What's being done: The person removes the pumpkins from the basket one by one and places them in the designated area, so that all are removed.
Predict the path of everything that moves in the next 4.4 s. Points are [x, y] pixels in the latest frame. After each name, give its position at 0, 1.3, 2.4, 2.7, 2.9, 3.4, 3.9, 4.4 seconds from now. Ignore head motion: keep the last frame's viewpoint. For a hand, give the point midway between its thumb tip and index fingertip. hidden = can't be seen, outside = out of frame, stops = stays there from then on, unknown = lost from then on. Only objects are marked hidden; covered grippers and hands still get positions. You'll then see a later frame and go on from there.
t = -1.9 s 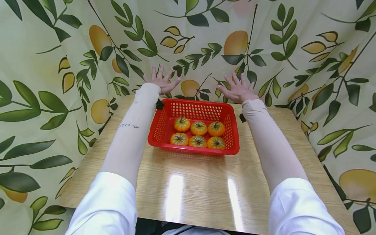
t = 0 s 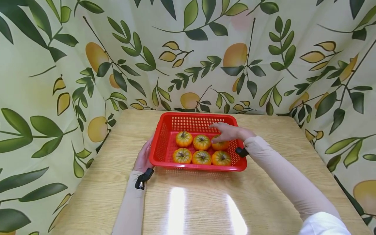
small orange pumpkin: [220, 144] [218, 143] [215, 141] [213, 134] [213, 131] [215, 125] [225, 120] [237, 117]
right hand: [212, 135] [212, 140] [213, 142] [212, 135] [212, 130] [213, 124] [223, 119] [235, 115]

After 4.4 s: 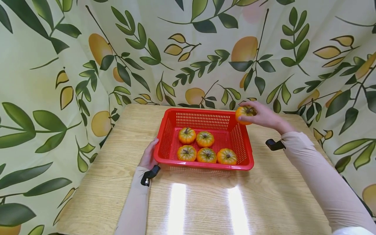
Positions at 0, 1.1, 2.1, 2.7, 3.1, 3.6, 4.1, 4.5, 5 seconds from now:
small orange pumpkin: [246, 115] [257, 122] [255, 128] [254, 132] [255, 134] stops
right hand: [242, 113] [254, 118] [253, 125] [252, 128] [253, 130] [253, 131] [253, 131] [254, 130] [258, 125]

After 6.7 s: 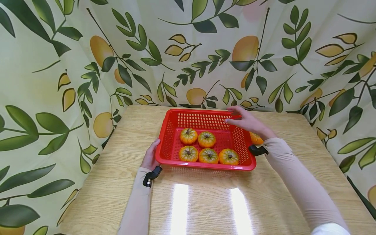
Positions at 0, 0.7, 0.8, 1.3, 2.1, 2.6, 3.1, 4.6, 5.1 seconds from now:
right hand: [229, 115] [215, 119] [214, 120] [209, 122] [206, 132] [206, 135] stops

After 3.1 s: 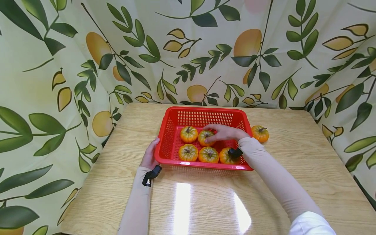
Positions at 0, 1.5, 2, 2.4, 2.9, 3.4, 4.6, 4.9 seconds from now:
small orange pumpkin: [207, 138] [209, 136] [209, 137] [208, 136] [209, 134] [212, 128] [236, 118] [242, 116]
right hand: [205, 136] [207, 137] [207, 137] [206, 136] [206, 134] [211, 128] [235, 116] [242, 113]

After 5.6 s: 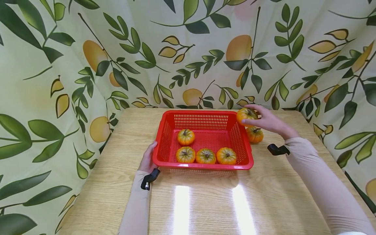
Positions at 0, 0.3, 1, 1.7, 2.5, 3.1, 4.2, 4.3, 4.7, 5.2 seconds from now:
small orange pumpkin: [247, 117] [252, 117] [260, 115] [270, 117] [275, 122] [275, 124] [277, 127] [277, 127] [276, 129] [277, 131]
right hand: [247, 114] [251, 113] [261, 111] [271, 113] [275, 117] [276, 119] [281, 122] [281, 122] [280, 124] [280, 126]

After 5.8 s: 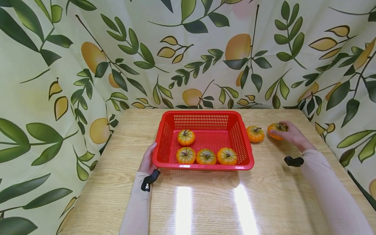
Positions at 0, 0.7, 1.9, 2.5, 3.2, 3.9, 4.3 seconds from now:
right hand: [281, 126] [280, 128] [281, 129] [286, 123] [281, 112] [263, 108] [251, 111]

